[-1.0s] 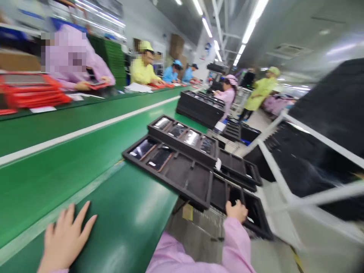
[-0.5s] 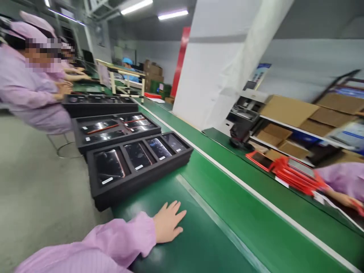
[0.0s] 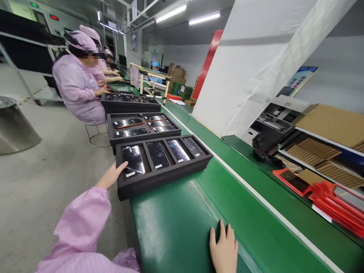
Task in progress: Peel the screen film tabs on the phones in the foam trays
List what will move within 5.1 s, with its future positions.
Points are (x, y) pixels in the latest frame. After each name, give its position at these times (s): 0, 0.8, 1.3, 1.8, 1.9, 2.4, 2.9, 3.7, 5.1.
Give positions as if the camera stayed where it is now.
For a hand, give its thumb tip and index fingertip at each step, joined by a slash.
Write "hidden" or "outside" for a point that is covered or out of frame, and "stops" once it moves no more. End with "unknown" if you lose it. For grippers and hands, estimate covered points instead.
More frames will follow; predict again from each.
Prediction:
black foam tray: (162, 157) (161, 185) (206, 258) outside outside stops
orange-edged phone: (133, 161) (122, 185) (166, 208) (183, 220) stops
orange-edged phone: (159, 155) (163, 181) (194, 240) (205, 263) (211, 255) stops
orange-edged phone: (177, 150) (191, 180) outside outside outside stops
orange-edged phone: (193, 147) (212, 178) outside outside stops
left hand: (125, 161)/(121, 159) (107, 194)/(115, 174) (159, 199)/(167, 187) (191, 195)/(191, 194) (196, 192)/(196, 192) (200, 185)/(201, 188) (205, 189)/(206, 193) stops
right hand: (213, 230)/(220, 222) (245, 237)/(233, 223) unknown

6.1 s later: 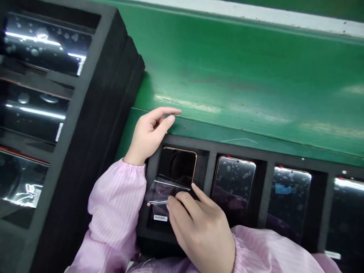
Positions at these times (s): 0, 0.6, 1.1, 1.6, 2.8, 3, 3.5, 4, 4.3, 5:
left hand: (173, 116)/(180, 113) (174, 114)/(178, 113) (172, 113)/(178, 111) (172, 110)/(179, 109) (169, 119)/(177, 113) (168, 118)/(176, 112) (168, 116)/(175, 112) (167, 117)/(173, 111) (165, 117)/(170, 110) (166, 152)/(168, 133)
right hand: (178, 203)/(169, 200) (192, 173)/(184, 171) (198, 177)/(206, 186) (188, 177)/(190, 173) (227, 174)/(223, 165) (245, 181)/(242, 185) (255, 182)/(260, 167) (256, 218)/(238, 198) (247, 212)/(228, 194) (307, 168)/(293, 168)

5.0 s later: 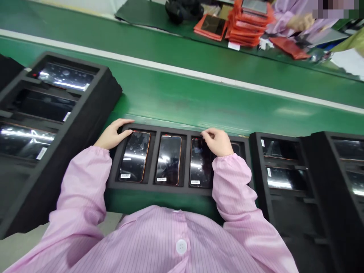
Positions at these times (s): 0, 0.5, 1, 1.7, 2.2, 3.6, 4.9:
left hand: (132, 131)/(134, 122) (124, 121)/(125, 113) (124, 121)/(124, 113) (124, 122)/(124, 114) (124, 122)/(123, 113) (122, 122)/(123, 114) (128, 115)/(129, 105)
right hand: (202, 132)/(200, 135) (192, 141)/(189, 135) (189, 140)/(187, 135) (189, 141)/(187, 138) (205, 142)/(206, 144) (209, 129)/(206, 124) unknown

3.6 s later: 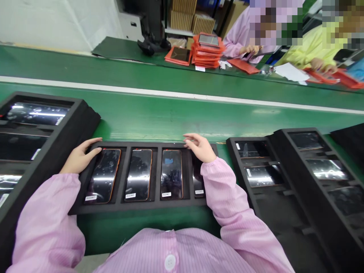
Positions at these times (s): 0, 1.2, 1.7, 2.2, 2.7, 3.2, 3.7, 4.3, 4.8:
left hand: (101, 147)/(102, 139) (106, 140)/(107, 130) (111, 130)/(112, 130) (112, 126)/(108, 125) (115, 132)/(112, 135) (114, 132)/(112, 134) stops

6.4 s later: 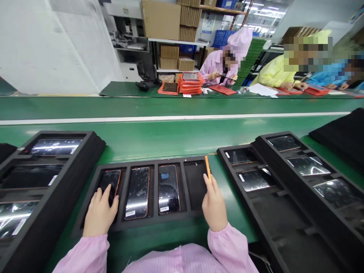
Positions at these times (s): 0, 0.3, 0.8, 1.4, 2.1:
orange-edged phone: (106, 193) (91, 199) (111, 194) stops
orange-edged phone: (168, 189) (168, 189) (168, 189) (178, 175) (168, 187)
orange-edged phone: (208, 173) (197, 182) stops
left hand: (117, 194)/(109, 185) (81, 197)/(79, 184) (109, 195)/(107, 182) (153, 192)/(151, 179) (131, 193)/(130, 179)
right hand: (209, 194)/(203, 175) (196, 194)/(193, 182) (173, 192)/(176, 187) (176, 189)/(177, 174) (206, 178)/(207, 172)

